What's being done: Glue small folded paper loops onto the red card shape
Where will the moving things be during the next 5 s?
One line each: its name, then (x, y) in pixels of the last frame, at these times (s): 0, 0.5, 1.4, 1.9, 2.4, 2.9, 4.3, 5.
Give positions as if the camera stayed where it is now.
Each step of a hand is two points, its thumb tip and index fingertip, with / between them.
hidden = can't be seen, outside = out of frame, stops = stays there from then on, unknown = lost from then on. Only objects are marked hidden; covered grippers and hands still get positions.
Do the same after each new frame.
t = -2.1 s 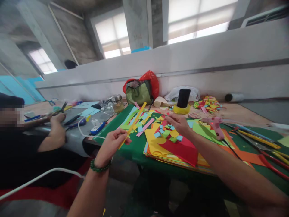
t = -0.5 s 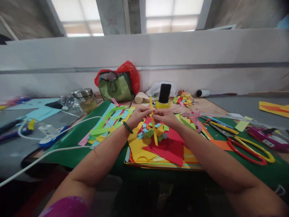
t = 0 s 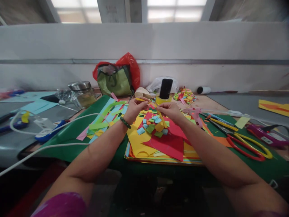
long yellow paper strip: (157, 109) (159, 107) (159, 103) (159, 103) (154, 106) (153, 104) (151, 106) (148, 103)
left hand: (151, 102)/(149, 101) (159, 107)/(158, 109) (162, 109)/(159, 115) (159, 110)/(158, 107) (155, 103)/(152, 104) (158, 106)/(155, 107) (157, 105)/(152, 103) (157, 106)/(154, 104)
right hand: (154, 108)/(156, 111) (161, 101)/(162, 99) (156, 105)/(158, 98) (156, 109)/(156, 95) (153, 112)/(154, 99) (154, 112)/(153, 100) (153, 108)/(153, 112) (153, 108)/(155, 111)

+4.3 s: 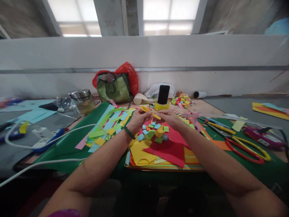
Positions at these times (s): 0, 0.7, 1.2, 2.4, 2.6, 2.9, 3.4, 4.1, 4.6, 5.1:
long yellow paper strip: (150, 113) (147, 110) (149, 112) (152, 112) (151, 111) (149, 111) (149, 112) (149, 108) (150, 105) (146, 113)
left hand: (156, 112)/(152, 110) (156, 113)/(153, 111) (157, 114)/(153, 115) (152, 107)/(149, 111) (152, 107)/(148, 110) (146, 102)/(148, 108) (149, 105)/(148, 109) (151, 106)/(148, 109) (152, 109)/(151, 108) (157, 116)/(153, 117)

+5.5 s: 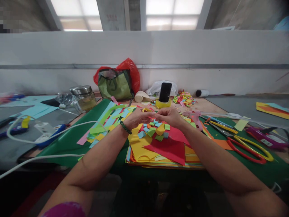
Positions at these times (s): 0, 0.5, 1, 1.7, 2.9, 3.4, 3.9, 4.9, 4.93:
long yellow paper strip: (149, 110) (148, 111) (151, 106) (154, 107) (164, 115) (161, 113) (169, 120) (176, 127) (176, 127)
scissors with red and yellow handles: (234, 139) (234, 139) (234, 139) (234, 139) (239, 138) outside (235, 170) (203, 167) (203, 167)
left hand: (158, 114)/(154, 115) (156, 114)/(153, 116) (156, 110)/(151, 112) (158, 118)/(156, 120) (164, 121)/(159, 120) (162, 118)/(157, 117) (169, 126)/(164, 124) (175, 133)/(170, 134) (175, 133)/(170, 135)
right hand: (153, 116)/(155, 119) (153, 116)/(155, 118) (162, 102)/(163, 103) (160, 116)/(157, 112) (245, 143)/(239, 138) (286, 178)/(278, 153) (238, 190)/(217, 157) (199, 187)/(187, 158) (199, 185)/(187, 159)

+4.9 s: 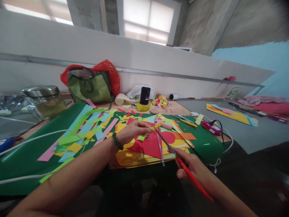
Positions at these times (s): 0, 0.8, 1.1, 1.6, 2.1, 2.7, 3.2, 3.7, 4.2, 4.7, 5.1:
long yellow paper strip: (156, 127) (140, 126) (141, 130) (141, 128) (143, 127) (145, 126) (146, 127) (145, 127) (143, 123) (142, 124) (146, 125)
scissors with red and yellow handles: (175, 154) (200, 132) (195, 130) (200, 134) stops
pink hot glue gun: (163, 125) (163, 125) (163, 125) (159, 122) (185, 120) (164, 135) (164, 134) (170, 131) (178, 113) (174, 118) (174, 119)
light green paper scrap: hidden hidden hidden hidden (175, 124) (164, 151) (164, 150) (168, 129) (170, 118) (168, 120) (167, 117)
left hand: (155, 132)/(151, 134) (143, 128)/(139, 129) (142, 134)/(138, 134) (142, 135)/(140, 131) (145, 131)/(142, 128) (146, 130)/(143, 127) (147, 130)/(144, 128) (148, 130)/(143, 128) (145, 126)/(140, 124) (145, 127)/(140, 125) (148, 128)/(143, 126)
right hand: (174, 171)/(165, 153) (201, 134)/(200, 133) (192, 130)/(189, 128) (167, 126)/(162, 119) (177, 124)/(180, 124) (161, 140)/(162, 139) (162, 139)/(165, 140) (165, 134)/(170, 138) (171, 113)/(175, 120) (170, 124)/(176, 128) (158, 128)/(159, 130)

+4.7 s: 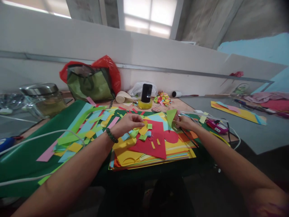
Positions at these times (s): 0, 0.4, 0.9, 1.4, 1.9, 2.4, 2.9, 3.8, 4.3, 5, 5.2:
long yellow paper strip: (144, 123) (148, 124) (149, 125) (149, 126) (149, 126) (150, 126) (148, 126) hidden hidden hidden hidden
thin yellow paper strip: hidden hidden hidden hidden hidden hidden hidden (114, 126) (119, 118) (110, 111) (112, 117)
left hand: (147, 126)/(142, 124) (150, 127)/(145, 125) (151, 128)/(147, 128) (151, 129)/(148, 132) (151, 129)/(147, 134) (151, 130)/(148, 133) (147, 130)/(146, 130) (66, 93)/(69, 89) (68, 89)/(73, 88) (109, 114)/(111, 113) (107, 114)/(109, 115)
right hand: (173, 123)/(179, 127) (161, 127)/(162, 130) (151, 124)/(153, 129) (150, 125)/(152, 128) (150, 124)/(152, 129) (152, 127)/(152, 129) (151, 128)/(150, 130) (121, 125)/(120, 126) (124, 115)/(123, 110) (110, 113)/(111, 111) (111, 113)/(112, 111)

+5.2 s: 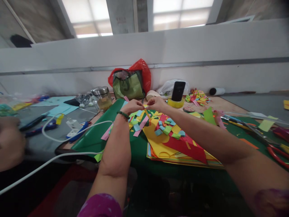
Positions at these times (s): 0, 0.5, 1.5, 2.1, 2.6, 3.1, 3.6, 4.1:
pink hot glue gun: (219, 119) (219, 119) (219, 119) (219, 119) (219, 119) (218, 114) (217, 109) (232, 105)
light green paper scrap: (209, 116) (209, 116) (209, 116) (209, 116) (209, 116) (209, 116) (220, 119) (232, 121)
thin yellow paper strip: (147, 112) (147, 108) (143, 110) (145, 103) (146, 97) (160, 96) hidden hidden
left hand: (143, 109)/(144, 110) (146, 110)/(148, 108) (143, 108)/(143, 109) (146, 107)/(139, 113) (142, 90)/(143, 93) (152, 95)/(151, 95) (210, 119)/(199, 111) (232, 115)/(233, 115)
right hand: (146, 109)/(146, 107) (146, 107)/(148, 105) (196, 130)/(197, 131) (225, 151)/(224, 154) (232, 143)/(224, 144) unknown

